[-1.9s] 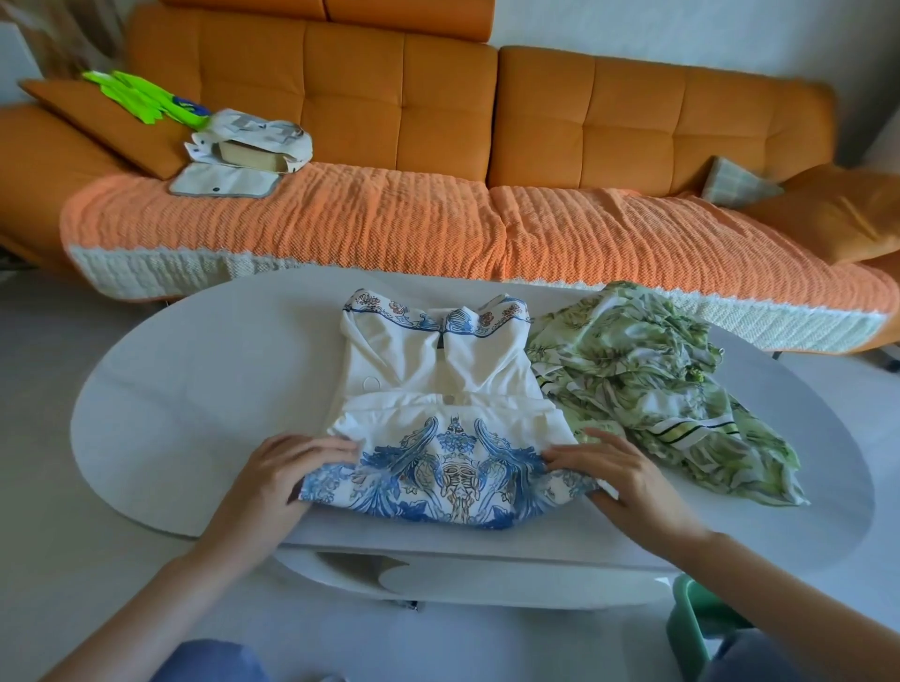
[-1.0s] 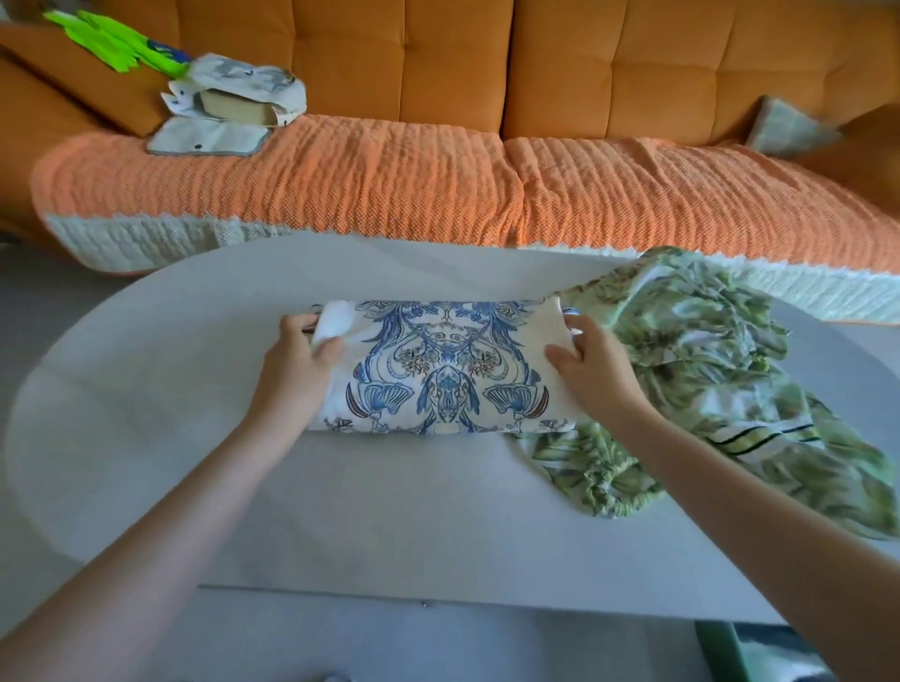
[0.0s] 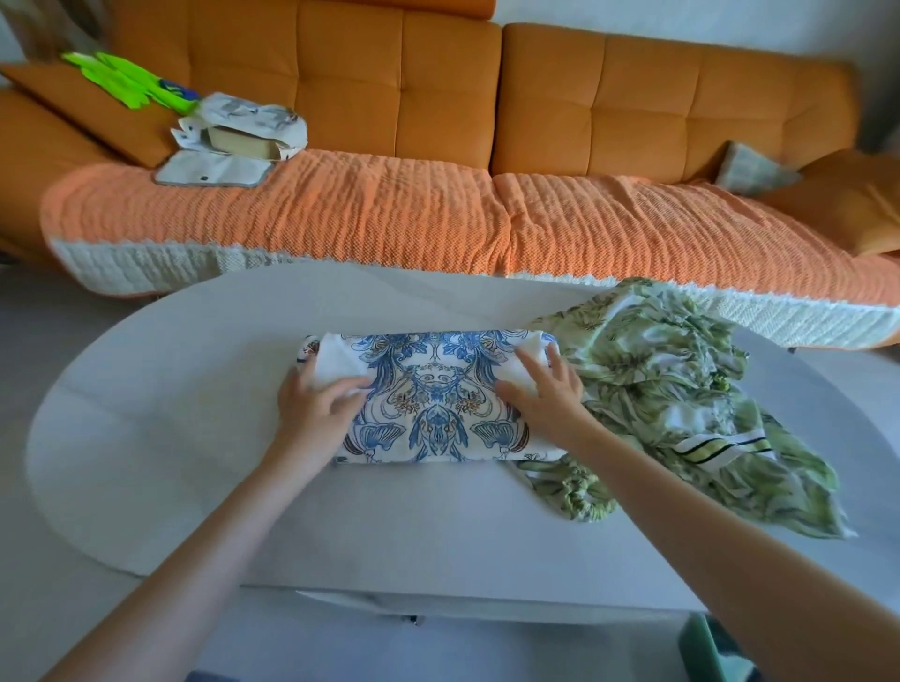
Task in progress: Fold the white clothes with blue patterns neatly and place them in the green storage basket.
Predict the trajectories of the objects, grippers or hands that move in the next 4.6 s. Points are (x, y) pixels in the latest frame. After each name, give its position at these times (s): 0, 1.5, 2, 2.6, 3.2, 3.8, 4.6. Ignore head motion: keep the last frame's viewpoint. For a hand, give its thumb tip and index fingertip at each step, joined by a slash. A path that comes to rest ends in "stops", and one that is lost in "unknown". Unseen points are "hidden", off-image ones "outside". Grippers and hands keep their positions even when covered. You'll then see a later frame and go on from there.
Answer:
white garment with blue patterns: (433, 398) (397, 448) (380, 442) (382, 453) (797, 477) outside outside
left hand: (364, 383)/(362, 369) (286, 413)/(284, 388) (290, 449)/(295, 403) (292, 453)/(286, 404) (642, 377)/(659, 303) outside outside/(804, 651)
right hand: (498, 379)/(514, 344) (489, 442)/(513, 409) (476, 418)/(473, 412) (496, 446)/(483, 378) outside outside outside

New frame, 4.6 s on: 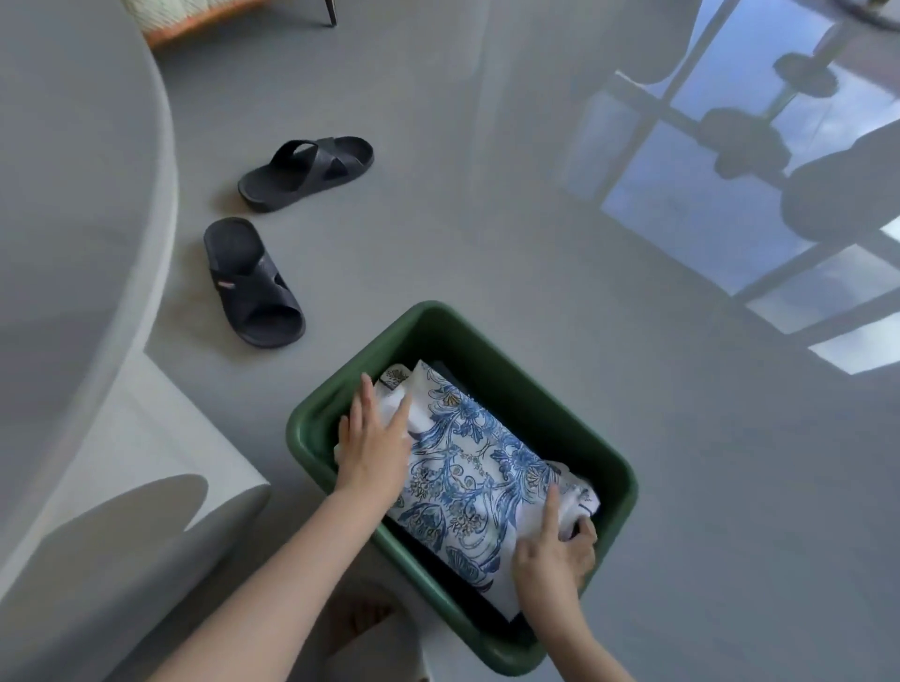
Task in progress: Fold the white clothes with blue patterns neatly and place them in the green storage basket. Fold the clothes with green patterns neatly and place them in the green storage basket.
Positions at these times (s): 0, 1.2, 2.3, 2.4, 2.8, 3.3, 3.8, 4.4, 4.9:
white garment with blue patterns: (467, 481) (283, 565) stops
left hand: (404, 431)/(408, 382) (441, 462)/(476, 424) unknown
right hand: (527, 534)/(560, 481) (486, 502)/(518, 406) unknown

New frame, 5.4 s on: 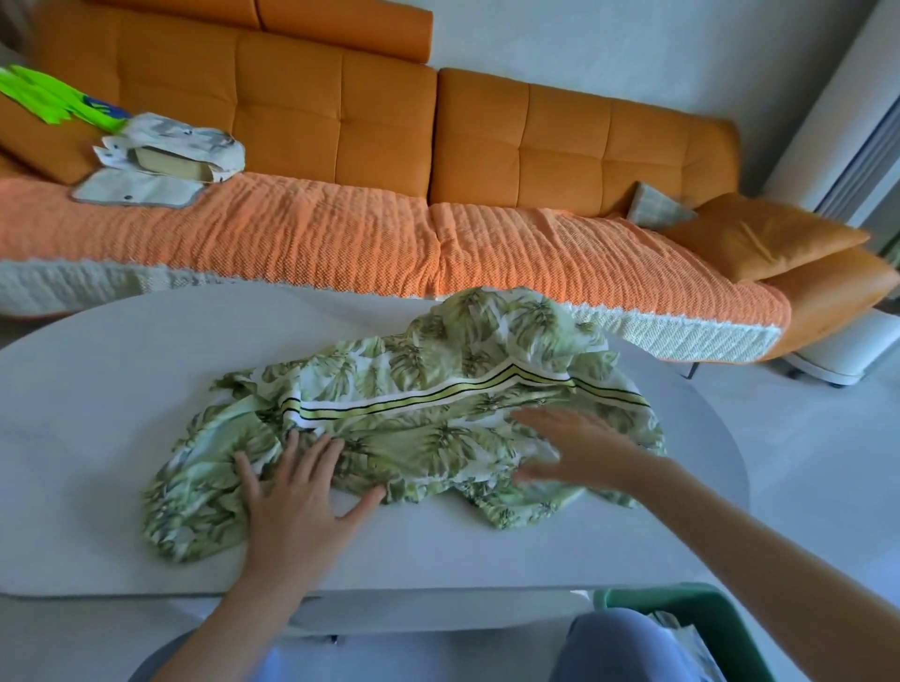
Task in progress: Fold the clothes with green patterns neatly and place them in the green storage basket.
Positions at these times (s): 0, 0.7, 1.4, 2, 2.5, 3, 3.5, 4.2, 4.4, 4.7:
green leaf-patterned jacket: (436, 419) (450, 365) (429, 377) (441, 413) (438, 393) (437, 377) (434, 384) (423, 374) (427, 372) (439, 332)
left hand: (382, 482)/(344, 436) (315, 288)/(317, 298) (423, 413)/(418, 413) (402, 300)/(436, 306) (341, 347)/(353, 333) (377, 444)/(387, 416) (384, 421)/(358, 373) (355, 391)/(333, 348) (350, 376)/(356, 363) (316, 278)/(311, 262)
right hand: (509, 473)/(509, 404) (518, 281)/(515, 314) (502, 261)/(487, 293) (481, 498)/(479, 363) (524, 309)/(496, 297) (487, 426)/(541, 351) (478, 400)/(472, 413) (497, 435)/(471, 373) (454, 440)/(483, 398) (471, 362)/(534, 304)

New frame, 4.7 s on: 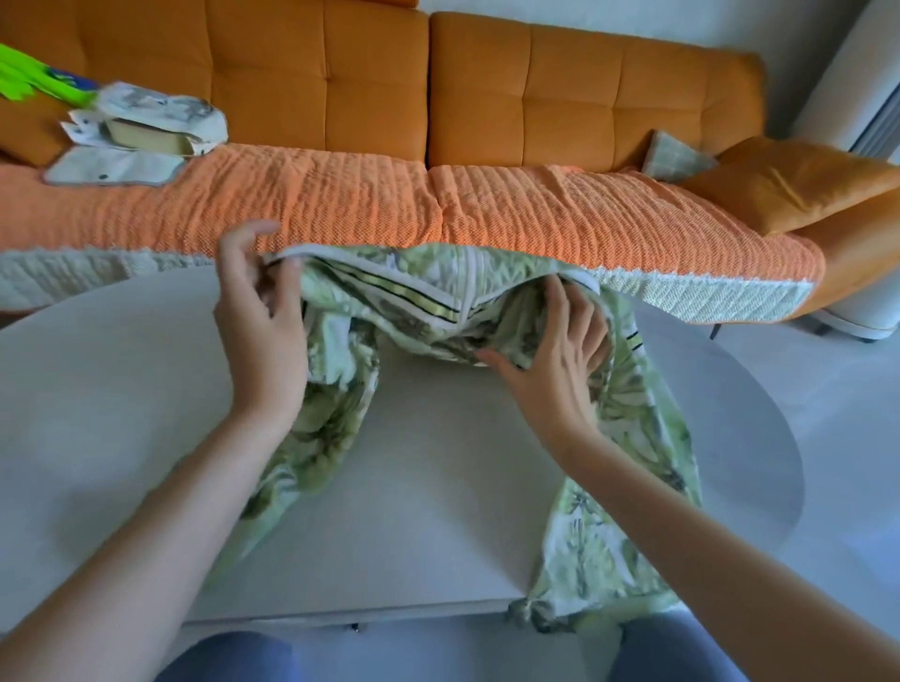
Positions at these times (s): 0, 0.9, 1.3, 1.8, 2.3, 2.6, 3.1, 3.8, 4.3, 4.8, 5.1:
green leaf-patterned jacket: (443, 309) (436, 344) (423, 396) (415, 422) (407, 411) (402, 405) (404, 413) (409, 434) (414, 455) (410, 425) (403, 430)
left hand: (290, 252)/(281, 233) (364, 380)/(364, 374) (232, 359)/(263, 301) (329, 422)/(317, 395) (380, 499)/(362, 433) (315, 513)/(326, 480) (231, 407)/(235, 445) (243, 452)/(264, 446) (352, 492)/(345, 422) (365, 418)/(360, 380) (314, 568)/(281, 520)
right hand: (482, 342)/(553, 271) (517, 357)/(504, 349) (587, 327)/(578, 296) (520, 461)/(502, 379) (509, 416)/(508, 441) (516, 365)/(548, 424) (551, 538)/(529, 428) (563, 408)/(549, 446) (528, 481)/(528, 419) (512, 436)/(513, 372) (502, 587)/(492, 509)

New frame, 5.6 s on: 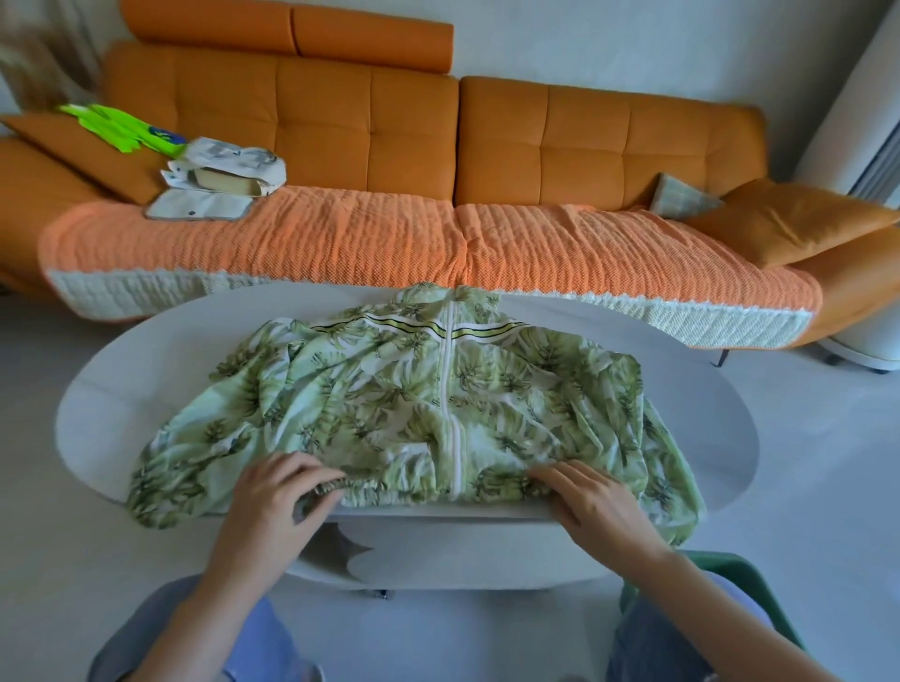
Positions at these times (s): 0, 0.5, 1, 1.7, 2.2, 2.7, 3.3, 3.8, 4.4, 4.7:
green leaf-patterned jacket: (433, 408) (439, 427) (444, 425) (427, 406) (427, 395) (418, 386) (441, 383) (454, 395) (462, 385) (461, 386)
left hand: (348, 483)/(338, 482) (337, 454)/(350, 441) (395, 430)/(387, 421) (471, 394)/(466, 352) (464, 382)/(460, 393) (433, 370)/(409, 343) (499, 377)/(506, 364) (542, 432)/(541, 427) (544, 424)/(545, 410) (543, 426)/(549, 395)
right hand: (554, 494)/(530, 476) (549, 460)/(530, 435) (524, 445)/(517, 433) (458, 290)/(475, 306) (476, 281)/(472, 277) (440, 338)/(443, 319) (553, 328)/(543, 321) (626, 425)/(642, 430) (626, 341)/(622, 331) (606, 386)/(596, 356)

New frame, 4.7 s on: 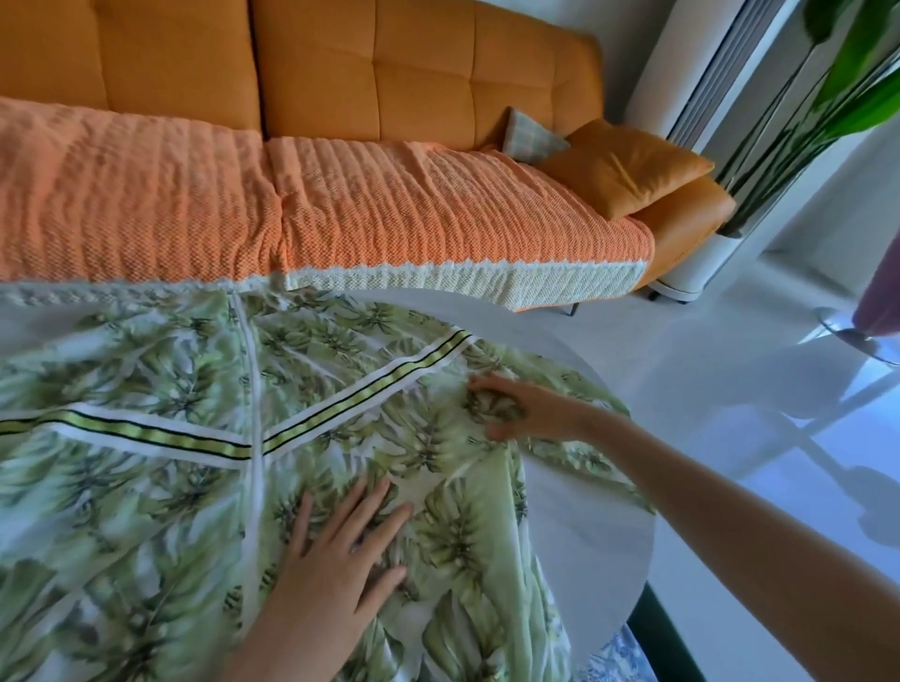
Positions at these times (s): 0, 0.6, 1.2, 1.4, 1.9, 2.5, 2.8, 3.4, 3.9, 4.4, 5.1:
green leaf-patterned jacket: (253, 513) (269, 487) (261, 526) (250, 559) (239, 628) (240, 624) (241, 620) (227, 599) (211, 587) (156, 559) (143, 526)
left hand: (401, 548)/(405, 484) (415, 555)/(410, 497) (410, 590)/(409, 531) (437, 668)/(417, 621) outside/(413, 640) outside outside outside outside outside outside
right hand: (482, 435)/(466, 386) (483, 307)/(483, 314) (518, 470)/(528, 459) (515, 578)/(547, 586) (618, 606)/(598, 562) (536, 614)/(509, 529) outside/(195, 623) outside outside outside outside

